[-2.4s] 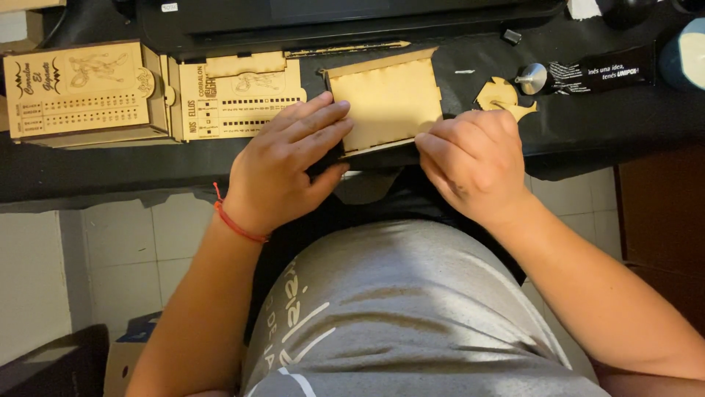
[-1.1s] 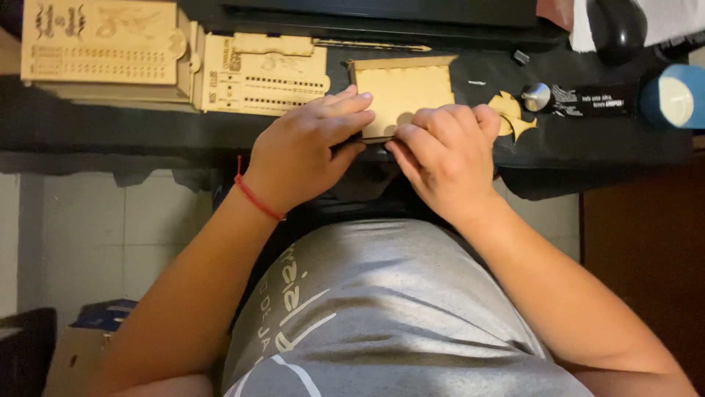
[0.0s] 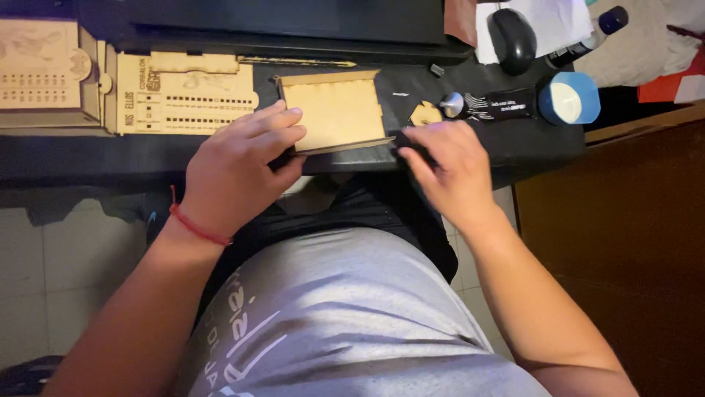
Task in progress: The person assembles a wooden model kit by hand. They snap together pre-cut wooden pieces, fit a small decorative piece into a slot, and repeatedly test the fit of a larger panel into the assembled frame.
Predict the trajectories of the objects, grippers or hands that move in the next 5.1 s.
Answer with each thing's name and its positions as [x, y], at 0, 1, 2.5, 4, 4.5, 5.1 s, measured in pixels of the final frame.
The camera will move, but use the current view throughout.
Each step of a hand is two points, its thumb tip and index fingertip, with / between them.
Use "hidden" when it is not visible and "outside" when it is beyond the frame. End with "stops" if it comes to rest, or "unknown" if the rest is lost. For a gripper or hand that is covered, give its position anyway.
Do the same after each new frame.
shallow wooden box frame: [335, 112] [329, 112] [398, 144] [350, 101] [349, 111] [341, 108]
left hand: [294, 156]/[305, 135] [308, 146]/[308, 147] [350, 142]/[343, 131] [353, 137]/[358, 140] [323, 166]/[355, 57] [338, 78]/[330, 87]
right hand: [401, 149]/[406, 133] [376, 141]/[376, 126] [417, 145]/[481, 81] [415, 152]/[443, 69] [371, 172]/[367, 54] [360, 138]/[362, 145]

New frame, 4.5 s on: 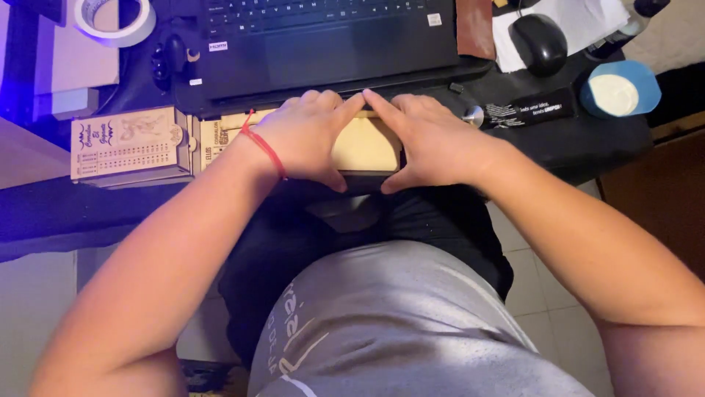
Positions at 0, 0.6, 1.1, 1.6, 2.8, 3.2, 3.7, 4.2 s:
left hand: [340, 196]/[361, 98] [353, 116]/[348, 125] [357, 113]/[360, 119] [349, 113]/[329, 123] [327, 138]/[340, 93] [318, 170]/[317, 106] [331, 190]/[316, 112] [338, 185]/[316, 102]
right hand: [385, 197]/[372, 94] [374, 167]/[377, 173] [374, 158]/[376, 170] [396, 167]/[383, 171] [347, 174]/[344, 175] [341, 177]/[344, 172] stops

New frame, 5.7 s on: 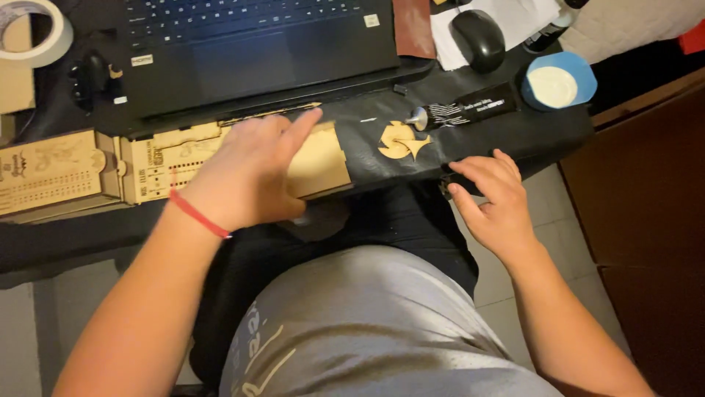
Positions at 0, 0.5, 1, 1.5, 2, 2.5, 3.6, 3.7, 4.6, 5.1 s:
shallow wooden box frame: [308, 163] [261, 116] [297, 155] [281, 141] stops
narrow notched wooden strip: [187, 136] [187, 136] [187, 136] [193, 133] [198, 130] [356, 149] [371, 154] [375, 149] [384, 131] [380, 150]
small curved triangular wooden piece: [415, 146] [415, 146] [415, 146] [415, 146] [415, 146] [409, 137] [426, 126] [436, 114] [497, 112] [474, 142]
left hand: [295, 207]/[314, 116] [273, 160]/[305, 40] [324, 199]/[323, 103] [172, 136]/[176, 143] [177, 144]/[176, 140] [352, 165]/[346, 151] [363, 167]/[359, 162] [362, 163]/[360, 160] [363, 157]/[384, 141] [381, 155]/[364, 167]
right hand: [452, 183]/[451, 167] [440, 191]/[437, 177] [437, 192]/[434, 182] [439, 175]/[436, 165] [421, 155]/[416, 137] [424, 138]/[423, 134] [438, 136]/[433, 127] [450, 129]/[444, 120] [503, 131]/[517, 112] [471, 152]/[465, 141]

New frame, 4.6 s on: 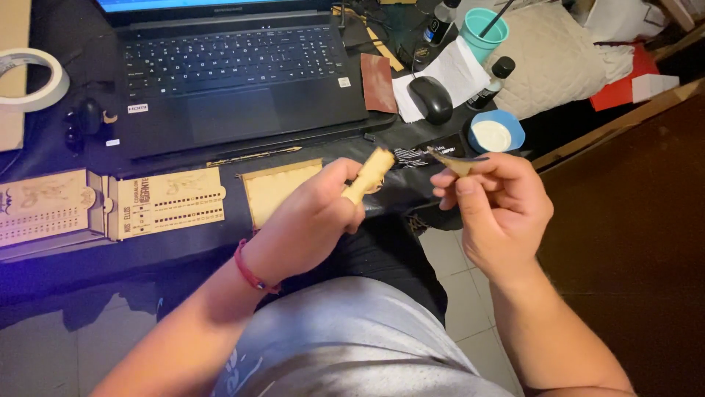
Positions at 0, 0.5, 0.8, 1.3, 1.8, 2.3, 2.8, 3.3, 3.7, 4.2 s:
narrow notched wooden strip: [367, 179] [366, 194] [364, 191] [364, 201] [362, 202] [361, 216] [361, 214] [348, 205] [360, 223] [359, 224]
small curved triangular wooden piece: [458, 164] [444, 186] [439, 197] [430, 192] [433, 201] [453, 186] [512, 193] [494, 214] [414, 224] [391, 217]
left hand: [350, 201]/[368, 187] [367, 199]/[353, 209] [361, 188]/[366, 198] [351, 203]/[337, 228] [348, 206]/[335, 235] [354, 219]/[352, 239] [347, 218]/[359, 231] [332, 213]/[341, 224] [354, 222]/[366, 214] [357, 221]/[367, 207]
right hand: [464, 179]/[473, 164] [440, 196]/[435, 187] [436, 211]/[436, 201] [441, 202]/[446, 194] [451, 212]/[465, 210] [474, 197]/[491, 194] [528, 207]/[546, 202] [497, 236]/[521, 231] [440, 216]/[435, 216] [428, 214]/[413, 214]

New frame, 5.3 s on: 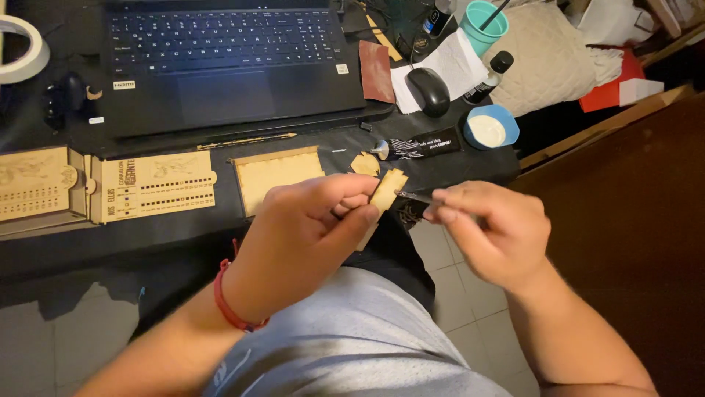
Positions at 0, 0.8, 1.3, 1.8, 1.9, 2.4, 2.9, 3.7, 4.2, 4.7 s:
narrow notched wooden strip: [378, 206] [383, 207] [385, 213] [395, 210] [396, 210] [404, 210] [404, 219] [404, 227] stops
small curved triangular wooden piece: [420, 198] [426, 185] [423, 215] [421, 207] [422, 206] [438, 200] [442, 208] [448, 205] [444, 204] [441, 206]
left hand: [369, 207]/[373, 209] [374, 206]/[388, 190] [378, 209]/[392, 195] [386, 211]/[405, 192] [380, 221]/[387, 229] [391, 221]/[412, 192] [386, 227]/[418, 211] [394, 233]/[419, 214] [385, 235]/[411, 215] [386, 231]/[412, 221]
right hand: [441, 205]/[439, 199] [443, 194]/[451, 171] [454, 218]/[439, 213] [441, 221]/[434, 212] [448, 218]/[434, 209] [454, 203]/[459, 201] [464, 207]/[459, 203] [478, 214]/[463, 206] [463, 210]/[457, 205] [464, 214]/[449, 205]

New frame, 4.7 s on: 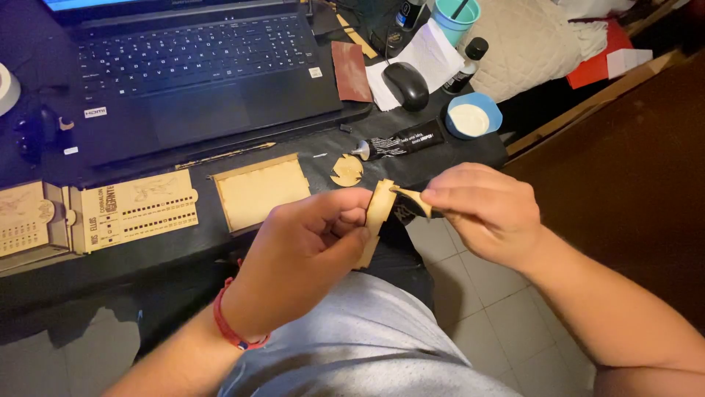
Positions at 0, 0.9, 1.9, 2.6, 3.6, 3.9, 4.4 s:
narrow notched wooden strip: [374, 223] [377, 215] [330, 168] [330, 166] [332, 132] [341, 133] [347, 141]
small curved triangular wooden piece: [418, 198] [417, 205] [357, 173] [362, 176] [435, 136] [390, 173] [379, 175]
left hand: [363, 230]/[387, 217] [361, 229]/[383, 202] [324, 165]/[320, 157] [316, 170]/[326, 161] [324, 143]/[328, 131] [337, 143]/[332, 147] [343, 151]/[338, 157]
right hand: [441, 205]/[426, 197] [437, 215]/[434, 207] [363, 178]/[362, 173] [370, 183]/[371, 185] [434, 141]/[438, 136] [412, 176]/[406, 172] [405, 179]/[393, 177]

